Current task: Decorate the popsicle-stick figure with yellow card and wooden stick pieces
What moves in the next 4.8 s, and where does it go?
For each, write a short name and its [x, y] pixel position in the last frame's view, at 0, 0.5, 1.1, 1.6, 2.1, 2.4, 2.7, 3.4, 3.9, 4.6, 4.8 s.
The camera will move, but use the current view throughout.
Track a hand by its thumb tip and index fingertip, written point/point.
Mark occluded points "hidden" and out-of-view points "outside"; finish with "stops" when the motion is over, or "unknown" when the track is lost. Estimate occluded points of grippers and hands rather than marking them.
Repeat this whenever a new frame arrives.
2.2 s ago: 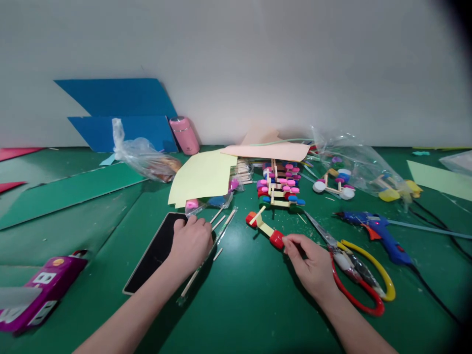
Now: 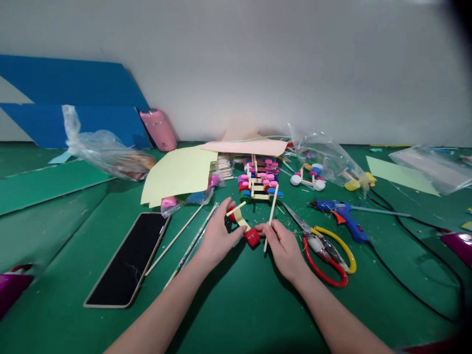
popsicle-stick figure with red bottle-cap wheels: [243, 224] [242, 231] [243, 233] [242, 233] [242, 233] [240, 233] [240, 232] [240, 233] [241, 234] [241, 230] [241, 230]
wooden stick: [271, 216] [271, 208] [255, 200] [251, 201] [242, 198] stops
left hand: [244, 226]/[234, 198] [240, 224]/[236, 200] [241, 226]/[242, 206] [240, 223]/[244, 210] [239, 225]/[245, 216] [234, 224]/[242, 214] [230, 224]/[241, 213] [238, 220]/[242, 215] [238, 223]/[234, 213] [238, 221]/[233, 221] [239, 219]/[232, 214]
right hand: [267, 227]/[259, 232] [260, 222]/[256, 226] [247, 214]/[241, 214] [243, 211]/[240, 211] [238, 207]/[237, 214] stops

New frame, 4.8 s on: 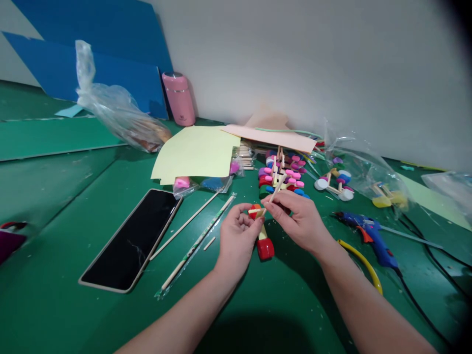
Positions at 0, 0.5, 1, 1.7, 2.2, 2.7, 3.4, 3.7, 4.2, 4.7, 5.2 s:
wooden stick: [273, 196] [274, 196] [289, 209] [317, 228] [303, 224] [302, 222] [304, 219] [313, 229] [329, 247] [328, 248] [325, 239]
scissors with red and yellow handles: [363, 263] [363, 263] [363, 263] [363, 263] [337, 257] [402, 269] [359, 316] [338, 310] [328, 308] [328, 311] [339, 311]
left hand: [265, 217]/[256, 209] [266, 215]/[256, 212] [269, 234]/[259, 236] [306, 260]/[312, 273] [296, 254]/[301, 263] [294, 253]/[300, 260] [291, 252]/[297, 260] [296, 259]/[297, 267] [294, 267]/[304, 280] [296, 265]/[305, 286] [279, 238]/[292, 249]
right hand: [268, 207]/[263, 211] [268, 205]/[265, 212] [281, 222]/[274, 230] [338, 248]/[322, 237] [357, 284]/[354, 261] [384, 281]/[387, 264] [352, 338]/[349, 293] [345, 353]/[336, 304] [335, 349]/[328, 298] [328, 330]/[323, 305] [339, 334]/[329, 320]

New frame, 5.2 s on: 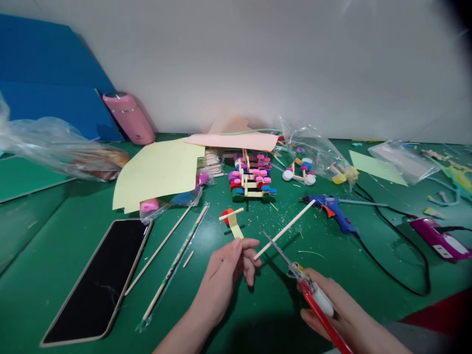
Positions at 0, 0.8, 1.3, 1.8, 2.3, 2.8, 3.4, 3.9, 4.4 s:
wooden stick: [285, 230] [277, 239] [278, 237] [286, 241] [287, 242] [285, 239] [283, 237] [286, 239] [283, 237]
scissors with red and yellow handles: [307, 287] [299, 294] [299, 295] [301, 305] [301, 306] [299, 298] [298, 298] [297, 297] [295, 292]
left hand: [245, 240]/[261, 246] [256, 260]/[259, 268] [257, 261]/[261, 270] [258, 267]/[263, 275] [260, 269]/[264, 280] [258, 260]/[253, 271] [257, 261]/[252, 273] stops
right hand: [308, 307]/[300, 297] [296, 323]/[287, 291] [298, 323]/[287, 294] [297, 333]/[287, 295] [296, 334]/[286, 299] [298, 314]/[298, 304] [294, 313]/[296, 303] [294, 314]/[293, 298] [291, 314]/[293, 296]

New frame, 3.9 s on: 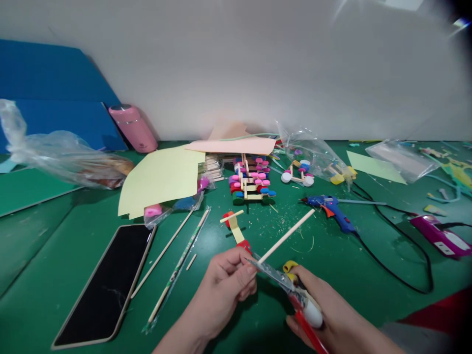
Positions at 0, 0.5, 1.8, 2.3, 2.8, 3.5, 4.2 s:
wooden stick: [284, 238] [280, 236] [274, 235] [270, 234] stops
scissors with red and yellow handles: [297, 295] [295, 290] [289, 297] [285, 296] [283, 297] [286, 294] [285, 291]
left hand: [257, 262]/[255, 276] [254, 261]/[253, 275] [248, 263]/[246, 284] [243, 270]/[251, 283] [243, 268]/[247, 283] [245, 265]/[247, 282] [247, 266]/[247, 287]
right hand: [294, 312]/[294, 297] [292, 312]/[293, 295] [283, 310]/[288, 303] [283, 316]/[282, 299] [280, 312]/[284, 302] [280, 315]/[284, 294] [281, 313]/[285, 293]

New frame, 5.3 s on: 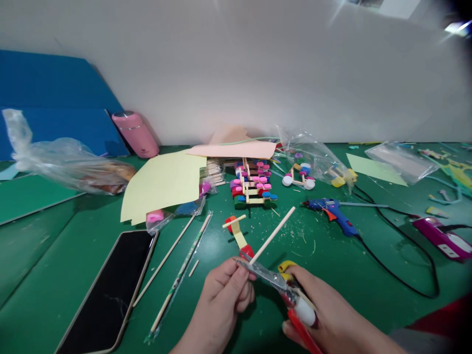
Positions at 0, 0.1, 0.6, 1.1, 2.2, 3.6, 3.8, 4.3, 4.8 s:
wooden stick: [271, 237] [254, 225] [233, 212] [243, 226] [241, 228] [239, 229] [239, 230] [252, 238] [272, 250]
scissors with red and yellow handles: [291, 296] [297, 295] [258, 294] stops
left hand: [245, 261]/[251, 281] [231, 253]/[239, 275] [216, 252]/[229, 262] [228, 257]/[236, 265] [227, 260]/[234, 263] [226, 262]/[232, 261] [226, 265]/[232, 263] [235, 271]/[243, 268] [248, 279]/[257, 280]
right hand: [291, 323]/[290, 296] [295, 323]/[291, 292] [289, 258]/[279, 244] [281, 232]/[272, 230] [291, 243]/[289, 227] [264, 249]/[261, 220] [289, 243]/[295, 220] [320, 242]/[319, 224] [339, 259]/[336, 249]

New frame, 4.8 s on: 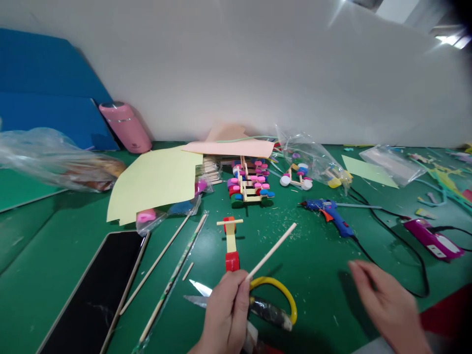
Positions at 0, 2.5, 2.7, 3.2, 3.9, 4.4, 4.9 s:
wooden stick: [271, 253] [205, 224] [245, 231] [247, 260] [250, 271] [270, 277] [260, 235]
scissors with red and yellow handles: [254, 310] [311, 269] [311, 251] stops
left hand: [246, 284]/[255, 284] [189, 272]/[195, 266] [226, 268]/[233, 272] [235, 269]/[241, 270] [242, 278]/[245, 290] [240, 267]/[244, 291] [237, 258]/[244, 270]
right hand: [336, 261]/[334, 251] [332, 288]/[320, 269] [324, 266]/[315, 245] [253, 264]/[245, 260] [256, 274]/[251, 278] [273, 277]/[265, 290] [261, 239]/[257, 241]

